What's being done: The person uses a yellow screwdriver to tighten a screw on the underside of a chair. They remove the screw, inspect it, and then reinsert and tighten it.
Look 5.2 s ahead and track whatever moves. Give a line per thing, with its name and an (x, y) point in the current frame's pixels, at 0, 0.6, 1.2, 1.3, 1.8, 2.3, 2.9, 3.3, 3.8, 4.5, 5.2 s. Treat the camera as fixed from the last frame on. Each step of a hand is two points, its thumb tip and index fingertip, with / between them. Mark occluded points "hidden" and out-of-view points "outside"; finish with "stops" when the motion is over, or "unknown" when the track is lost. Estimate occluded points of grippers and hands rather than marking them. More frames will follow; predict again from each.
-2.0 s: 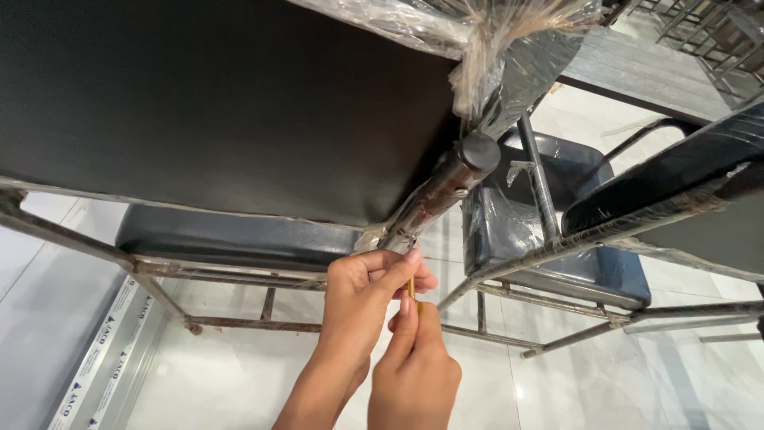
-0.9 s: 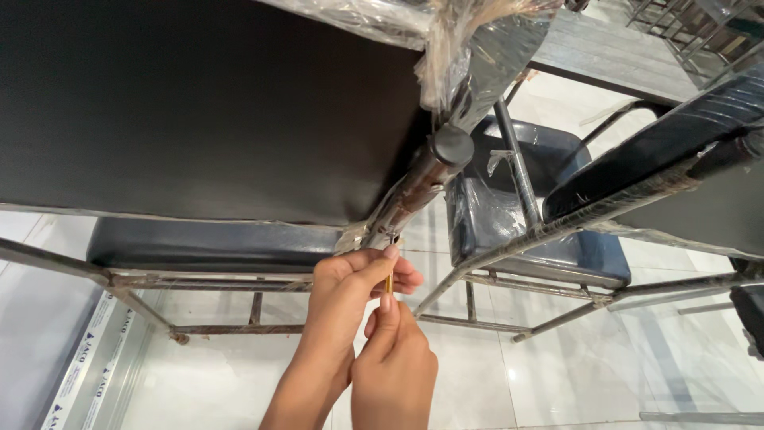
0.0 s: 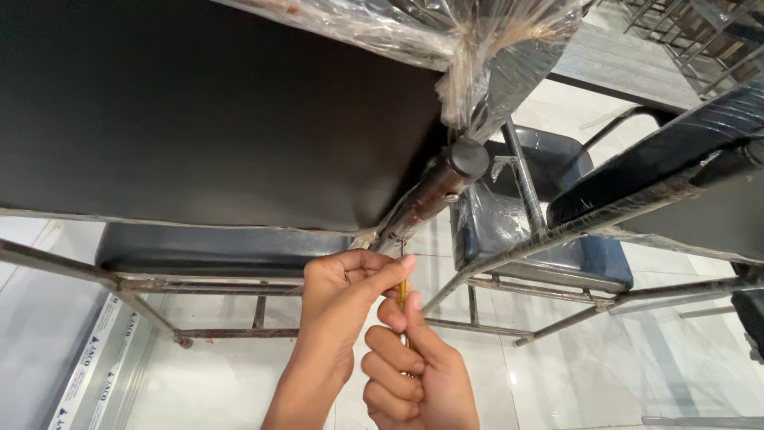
yellow screwdriver: (403, 301) (401, 312) (395, 313) (392, 314) (392, 292) (392, 310) (405, 310) (388, 331) (392, 313) (388, 313) (395, 298)
left hand: (410, 260)/(403, 278) (415, 269)/(407, 273) (409, 266)/(404, 274) (408, 266)/(404, 277) (395, 263)/(406, 271) (399, 256)/(412, 270) (407, 261)/(411, 276) (406, 265)/(399, 276) (405, 263)/(401, 276) (395, 260)/(405, 276) (395, 264)/(405, 278)
right hand: (417, 293)/(401, 324) (390, 303)/(390, 309) (413, 296)/(381, 319) (412, 298)/(385, 329) (397, 297)/(375, 326) (406, 298)/(393, 327) (394, 306)/(397, 333) (402, 301)/(373, 327) (414, 298)/(380, 325) (409, 295)/(367, 305) (397, 299)/(376, 334)

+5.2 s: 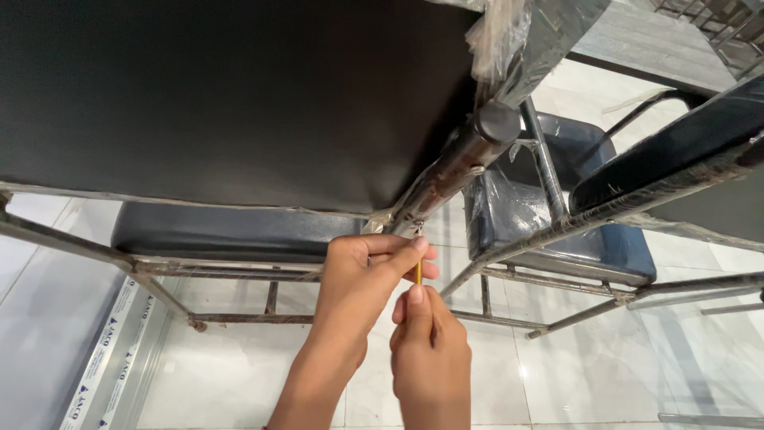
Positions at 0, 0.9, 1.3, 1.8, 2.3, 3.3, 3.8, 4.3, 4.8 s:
yellow screwdriver: (418, 281) (413, 299) (415, 296) (420, 285) (422, 289) (417, 295) (420, 279) (416, 299) (415, 296)
left hand: (420, 244)/(428, 259) (433, 247)/(421, 256) (435, 247)/(423, 256) (427, 250)/(421, 255) (429, 243)/(428, 256) (430, 246)/(422, 267) (426, 249)/(428, 259) (418, 249)/(424, 260) (419, 243)/(429, 259)
right hand: (419, 282)/(396, 317) (432, 284)/(401, 296) (435, 284)/(410, 312) (417, 284)/(409, 300) (439, 278)/(428, 304) (435, 280)/(411, 310) (427, 283)/(413, 310) (441, 292)/(401, 299) (435, 283)/(402, 308)

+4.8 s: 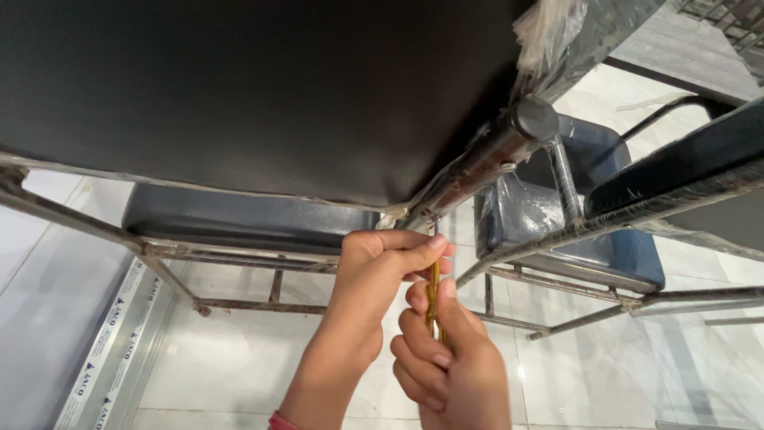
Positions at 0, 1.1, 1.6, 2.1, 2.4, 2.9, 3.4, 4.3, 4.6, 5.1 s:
yellow screwdriver: (433, 294) (440, 275) (435, 299) (437, 279) (425, 299) (435, 292) (432, 298) (467, 303) (461, 300) (453, 295)
left hand: (441, 241)/(449, 257) (448, 244)/(442, 253) (455, 246)/(444, 249) (445, 249)/(441, 252) (443, 248)/(441, 255) (443, 245)/(447, 250) (447, 245)/(436, 256) (462, 259)/(446, 265) (461, 262)/(446, 266) (453, 261)/(444, 265)
right hand: (454, 282)/(420, 306) (447, 280)/(421, 308) (459, 287)/(424, 296) (443, 290)/(418, 303) (441, 273)/(408, 290) (447, 278)/(423, 287) (455, 278)/(419, 282) (448, 298)/(463, 292) (463, 295)/(467, 296) (452, 298)/(449, 306)

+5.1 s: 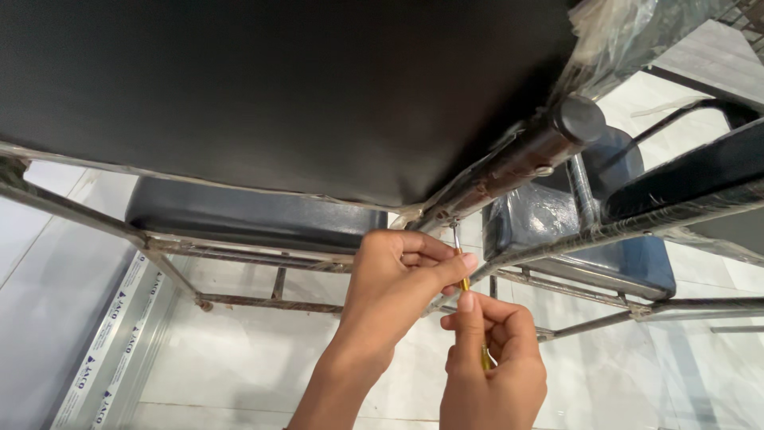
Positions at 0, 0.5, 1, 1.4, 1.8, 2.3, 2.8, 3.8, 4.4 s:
yellow screwdriver: (468, 294) (459, 303) (447, 294) (444, 303) (438, 307) (457, 306) (456, 307) (439, 306) (438, 307)
left hand: (470, 258)/(459, 262) (464, 252)/(463, 263) (455, 248)/(472, 260) (445, 248)/(466, 260) (445, 237)/(468, 246) (467, 251)/(453, 257) (459, 243)/(458, 251) (474, 257)/(451, 259) (462, 246)/(456, 268)
right hand: (467, 296)/(462, 305) (438, 298)/(463, 301) (444, 296)/(458, 299) (463, 299)/(455, 295) (429, 302)/(436, 310) (439, 305)/(461, 306) (480, 288)/(456, 276) (439, 296)/(452, 287) (434, 299)/(451, 285)

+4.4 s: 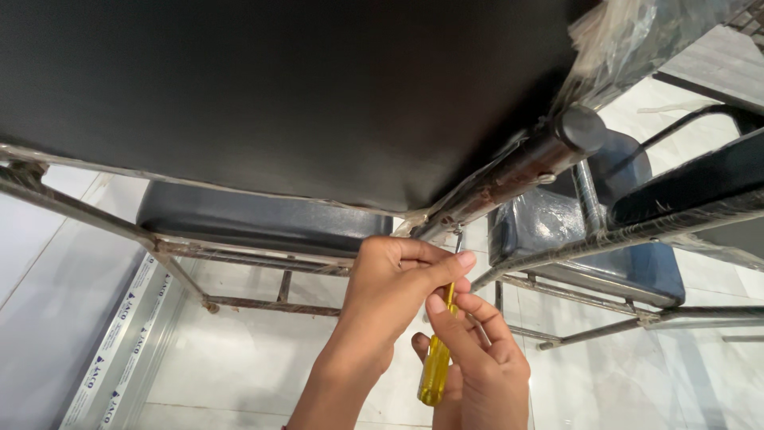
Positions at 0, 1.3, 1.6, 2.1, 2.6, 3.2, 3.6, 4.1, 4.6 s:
left hand: (469, 256)/(463, 277) (473, 255)/(456, 272) (475, 258)/(451, 272) (464, 252)/(456, 276) (458, 249)/(462, 275) (470, 259)/(458, 263) (471, 253)/(463, 266) (480, 270)/(461, 262) (472, 268)/(452, 254)
right hand: (440, 307)/(458, 293) (422, 320)/(443, 309) (427, 309)/(455, 306) (473, 306)/(453, 301) (448, 314)/(459, 308) (443, 307)/(458, 303) (466, 306)/(448, 298) (449, 311)/(450, 304) (463, 304)/(448, 305)

